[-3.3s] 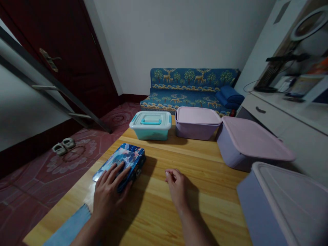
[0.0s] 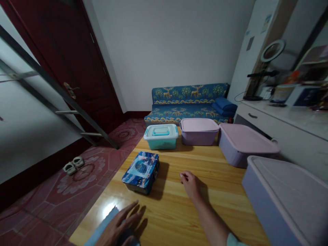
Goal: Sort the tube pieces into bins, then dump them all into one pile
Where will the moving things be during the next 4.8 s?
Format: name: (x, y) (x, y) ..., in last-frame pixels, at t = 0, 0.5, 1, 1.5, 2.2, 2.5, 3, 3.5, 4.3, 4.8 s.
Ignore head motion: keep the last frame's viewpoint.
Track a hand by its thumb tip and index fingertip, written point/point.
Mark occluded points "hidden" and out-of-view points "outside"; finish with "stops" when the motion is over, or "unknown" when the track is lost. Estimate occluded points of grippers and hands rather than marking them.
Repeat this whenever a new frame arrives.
blue patterned tin box: (142, 172) (147, 171) (177, 179) (178, 178) (178, 176) (179, 176) (172, 176) (178, 173) (195, 167) (203, 168)
batch of red tube pieces: hidden hidden hidden hidden hidden hidden (176, 177) (185, 172) (209, 165) (204, 173)
left hand: (130, 233)/(139, 212) (138, 173)/(137, 170) (163, 183)/(161, 174) (182, 203)/(176, 183) (183, 198)/(173, 178) (177, 189)/(169, 172) (147, 173)/(152, 177) (163, 179)/(165, 176) (163, 182)/(167, 178) (167, 185)/(169, 180)
right hand: (182, 175)/(180, 176) (172, 176)/(173, 173) (190, 189)/(192, 183) (188, 181)/(191, 180) (185, 178)/(190, 176) (184, 177)/(185, 173) (169, 204)/(168, 197) (184, 190)/(181, 192) (202, 181)/(200, 183) (216, 177)/(213, 173)

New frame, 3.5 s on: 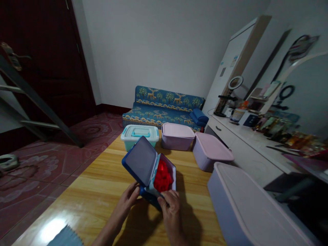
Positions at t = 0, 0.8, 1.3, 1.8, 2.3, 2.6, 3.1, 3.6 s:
blue patterned tin box: (155, 178) (172, 171) (179, 172) (177, 166) (177, 165) (179, 163) (181, 161) (189, 155)
batch of red tube pieces: (162, 177) (185, 170) (180, 177) (174, 184) (170, 185) (169, 183) (167, 181) (173, 177)
left hand: (139, 185)/(141, 182) (138, 189)/(143, 183) (142, 191)/(144, 185) (145, 193)/(146, 187) stops
right hand: (160, 196)/(157, 198) (178, 186)/(175, 188) (190, 181)/(187, 178) (189, 175)/(186, 170) (188, 176)/(187, 171) (190, 173)/(190, 168) (189, 171)/(190, 164) (197, 165)/(194, 157)

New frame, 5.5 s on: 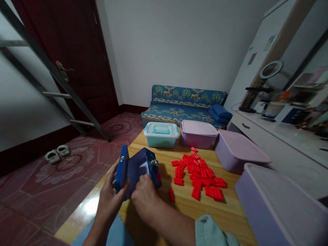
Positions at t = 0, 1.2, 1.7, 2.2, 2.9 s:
blue patterned tin box: (138, 171) (134, 164) stops
red tube piece: (171, 195) (171, 195) (173, 195) (177, 180) hidden
red tube piece: hidden hidden outside (202, 193) hidden
left hand: (130, 177)/(118, 164) (132, 176)/(131, 173) (165, 205)/(173, 192) (180, 194)/(185, 194) (192, 203)/(191, 182)
right hand: (133, 200)/(133, 197) (209, 217)/(200, 204) outside (203, 198)/(200, 194) (202, 195)/(199, 181)

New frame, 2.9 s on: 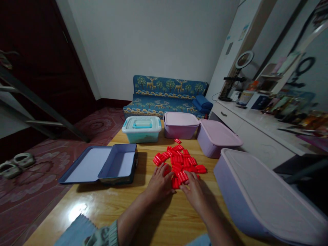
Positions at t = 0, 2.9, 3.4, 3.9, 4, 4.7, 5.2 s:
blue patterned tin box: (109, 165) (109, 165) (109, 165) (110, 165) (112, 164) (115, 158) (115, 158)
pink plastic bin lid: (264, 189) (263, 181) (256, 180) (250, 180) (235, 180) (161, 220) (99, 227)
left hand: (175, 194)/(174, 174) (232, 194)/(228, 187) (215, 189)/(214, 182) (105, 183)/(116, 178) (106, 179)/(117, 177) (113, 195)/(121, 184) (62, 217)/(69, 194)

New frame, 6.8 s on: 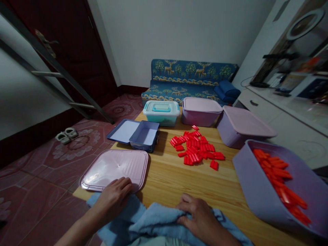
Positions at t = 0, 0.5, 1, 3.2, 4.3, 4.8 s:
pink plastic bin lid: (116, 170) (117, 170) (107, 165) hidden (124, 165) (124, 165)
purple plastic bin: (277, 185) (277, 185) (277, 185) (277, 185) (295, 185) (314, 198)
light blue cloth: (159, 221) (163, 220) (163, 208) (203, 205) (205, 202) (198, 196)
batch of orange-red tube pieces: (278, 180) (278, 180) (278, 180) (278, 180) (281, 180) (294, 186)
left hand: (125, 193)/(131, 193) (137, 188)/(136, 190) (119, 178)/(119, 177) unknown
right hand: (178, 222)/(177, 218) (177, 204)/(178, 211) (199, 174)/(196, 179) (269, 229)/(272, 228) (298, 231)/(294, 221) outside/(313, 239)

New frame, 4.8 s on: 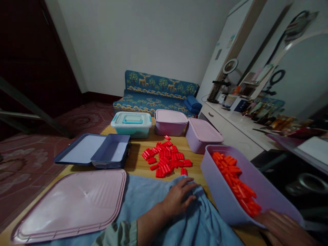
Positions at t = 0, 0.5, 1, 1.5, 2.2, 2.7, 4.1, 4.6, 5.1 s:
purple plastic bin: (243, 188) (192, 179) (138, 170) (147, 166) (151, 167) hidden (148, 160) (138, 156) hidden
light blue cloth: (167, 212) (198, 194) stops
batch of orange-red tube pieces: (234, 181) (187, 166) (143, 152) (169, 154) (174, 158) hidden (171, 174) (167, 179) (157, 181)
left hand: (194, 199)/(198, 185) (138, 150)/(142, 146) (104, 141)/(111, 135) (127, 136)/(127, 131) (152, 149)/(156, 140) unknown

